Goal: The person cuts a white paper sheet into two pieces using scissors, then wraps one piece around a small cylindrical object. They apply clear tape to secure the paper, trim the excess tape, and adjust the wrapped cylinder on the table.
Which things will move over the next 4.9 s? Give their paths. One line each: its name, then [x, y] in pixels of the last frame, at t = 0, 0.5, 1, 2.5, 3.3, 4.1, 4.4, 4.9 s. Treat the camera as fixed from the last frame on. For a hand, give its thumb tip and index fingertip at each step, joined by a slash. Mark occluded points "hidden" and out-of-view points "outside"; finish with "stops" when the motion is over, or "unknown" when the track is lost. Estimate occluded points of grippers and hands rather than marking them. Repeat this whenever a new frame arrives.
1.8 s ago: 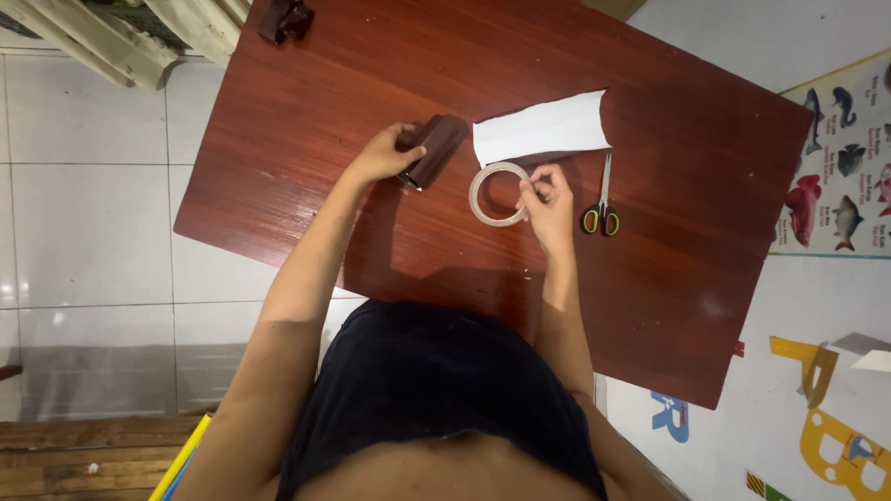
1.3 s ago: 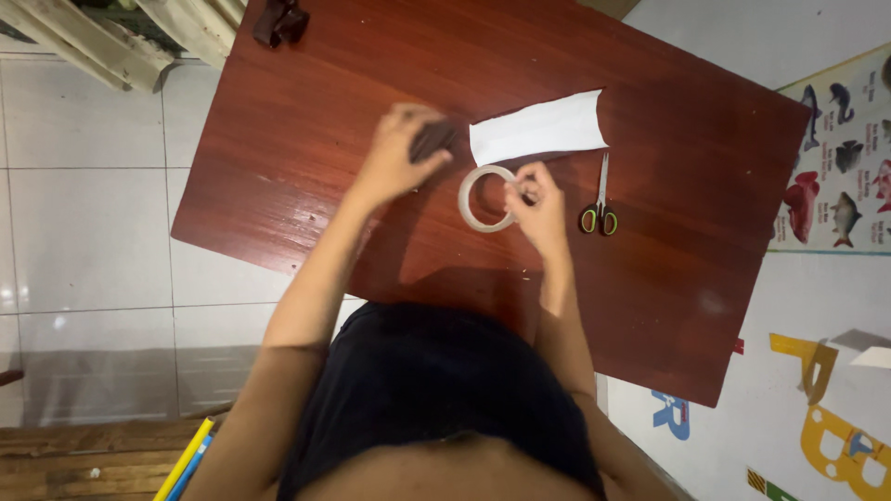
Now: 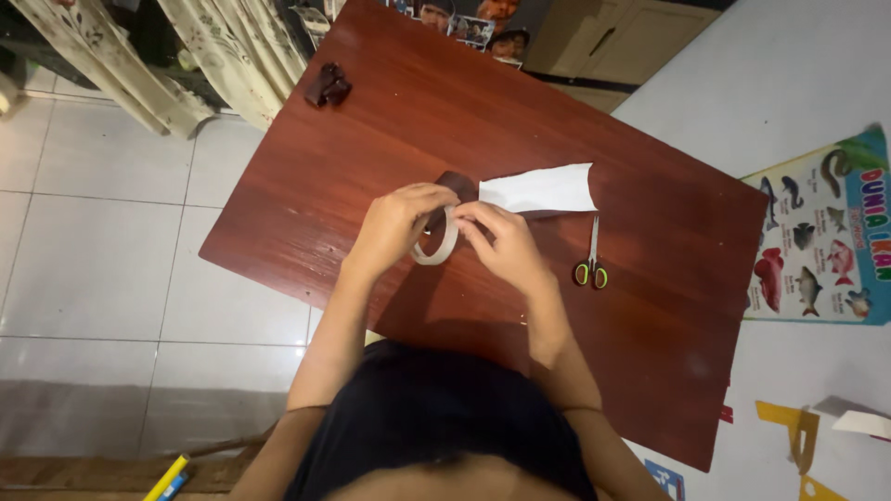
roll of clear tape: [434, 234] [442, 243] [445, 241] [464, 222] [476, 223] [466, 231] [467, 224] [461, 218]
left hand: [431, 214]/[451, 197] [442, 218]/[461, 207] [442, 221]/[465, 207] [479, 237]/[467, 194] [480, 223]/[480, 210] [472, 229]/[469, 217] [468, 223]/[464, 217] [463, 214]/[459, 210]
right hand: [461, 223]/[458, 215] [467, 226]/[470, 221] [468, 239]/[473, 231] [492, 222]/[496, 217] [486, 216]/[492, 208] [477, 217]/[489, 188] [478, 218]/[485, 202] [447, 246]/[447, 224]

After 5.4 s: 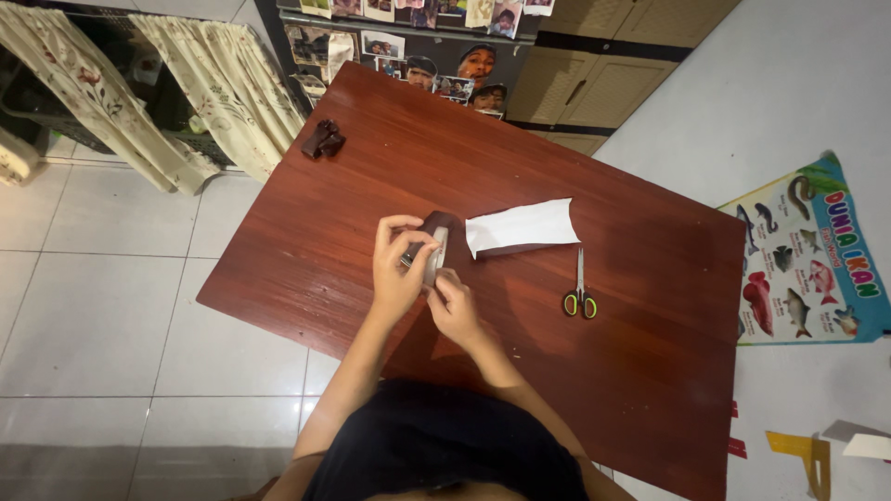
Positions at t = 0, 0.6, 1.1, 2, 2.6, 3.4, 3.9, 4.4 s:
left hand: [435, 245]/[430, 241] [433, 241]/[431, 238] [438, 244]/[429, 221] [431, 244]/[426, 227] [430, 250]/[411, 216] [435, 253]/[409, 219] [435, 254]/[408, 207] [422, 253]/[399, 206]
right hand: [429, 286]/[432, 286] [435, 265]/[430, 273] [441, 263]/[436, 276] [441, 269]/[435, 286] [440, 258]/[430, 275] [443, 262]/[434, 272] stops

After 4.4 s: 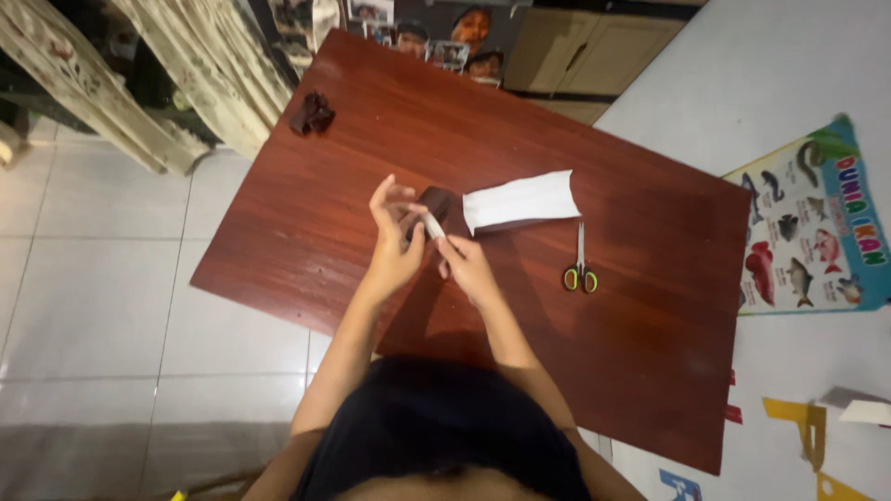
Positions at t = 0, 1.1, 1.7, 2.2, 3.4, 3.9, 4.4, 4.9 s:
roll of clear tape: [436, 231] [435, 237] [434, 238] [440, 238] [467, 253] [464, 277] [460, 286] [453, 288]
scissors with black and yellow handles: [581, 263] [581, 263] [581, 263] [581, 263] [580, 263] [588, 272] [547, 267] [508, 262]
left hand: [418, 228]/[392, 179] [408, 236]/[382, 174] [411, 228]/[373, 171] [416, 230]/[381, 168] [461, 234]/[455, 175] [470, 249]/[482, 201] [463, 262]/[483, 222] [462, 269]/[483, 232]
right hand: [440, 242]/[433, 255] [432, 236]/[427, 253] [437, 238]/[430, 253] [443, 239]/[434, 249] [570, 278]/[584, 269] [580, 280]/[596, 275] [532, 292]/[547, 267] [499, 291]/[510, 260]

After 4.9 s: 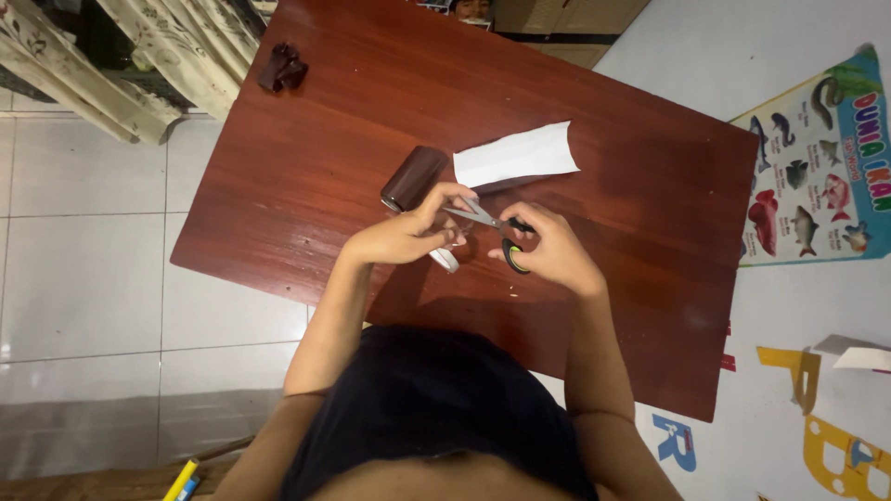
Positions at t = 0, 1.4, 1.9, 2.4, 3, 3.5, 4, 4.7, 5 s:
scissors with black and yellow handles: [498, 227] [496, 224] [500, 224] [499, 228] [488, 236] [492, 234] [494, 244] [477, 239] [481, 244]
left hand: [451, 235]/[473, 195] [450, 235]/[470, 195] [450, 237]/[468, 193] [445, 237]/[453, 172] [447, 239]/[451, 169] [447, 238]/[447, 165] [429, 234]/[436, 150] [416, 216]/[435, 126] [404, 201]/[436, 122]
right hand: [492, 257]/[503, 224] [489, 253]/[497, 220] [491, 247]/[500, 221] [491, 258]/[501, 228] [484, 266]/[490, 242] [490, 256]/[492, 237] [494, 277]/[496, 245] [479, 273]/[478, 244] [481, 277]/[478, 250]

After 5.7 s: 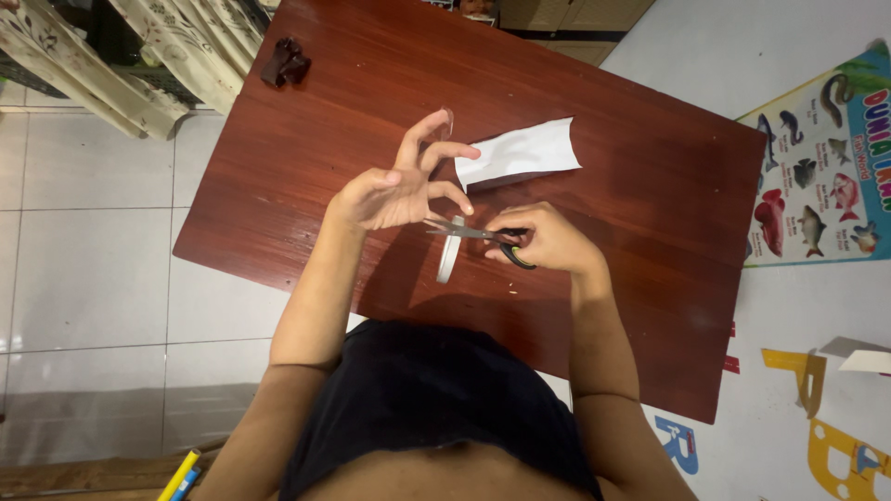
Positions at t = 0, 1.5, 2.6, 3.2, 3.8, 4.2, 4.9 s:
roll of clear tape: [450, 250] [445, 241] [399, 232] stops
scissors with black and yellow handles: [486, 235] [476, 235] [537, 248] [532, 245] [370, 245] stops
left hand: [395, 176]/[447, 113] [426, 169]/[448, 117] [335, 174]/[328, 100] [285, 177]/[270, 108] [313, 187]/[323, 125] [345, 188]/[338, 134] [360, 185]/[353, 142]
right hand: [491, 262]/[485, 239] [494, 250]/[484, 234] [533, 264]/[550, 259] [543, 262]/[561, 244] [449, 162]/[450, 152] [371, 150]/[374, 130] [369, 139]/[369, 136]

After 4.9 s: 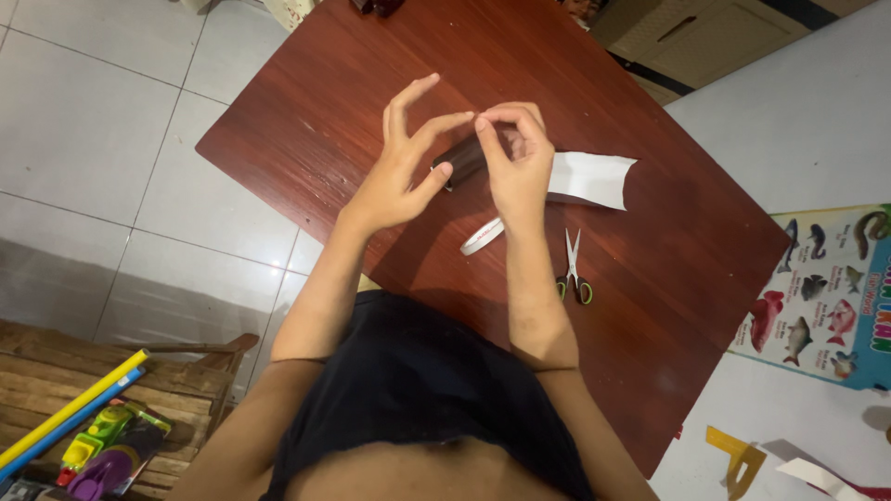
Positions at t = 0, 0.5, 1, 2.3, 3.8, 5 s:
brown wrapped cylindrical can: [464, 159] [464, 159] [463, 166] [462, 157] [464, 173] [437, 178]
left hand: [457, 167]/[466, 121] [423, 135]/[428, 87] [373, 130]/[367, 84] [420, 158]/[413, 154] [438, 181]/[430, 181] [428, 214]/[419, 175]
right hand: [478, 122]/[480, 119] [484, 142]/[489, 139] [470, 171]/[465, 113] [459, 177]/[467, 124] [470, 189]/[459, 175] [438, 190]/[434, 171]

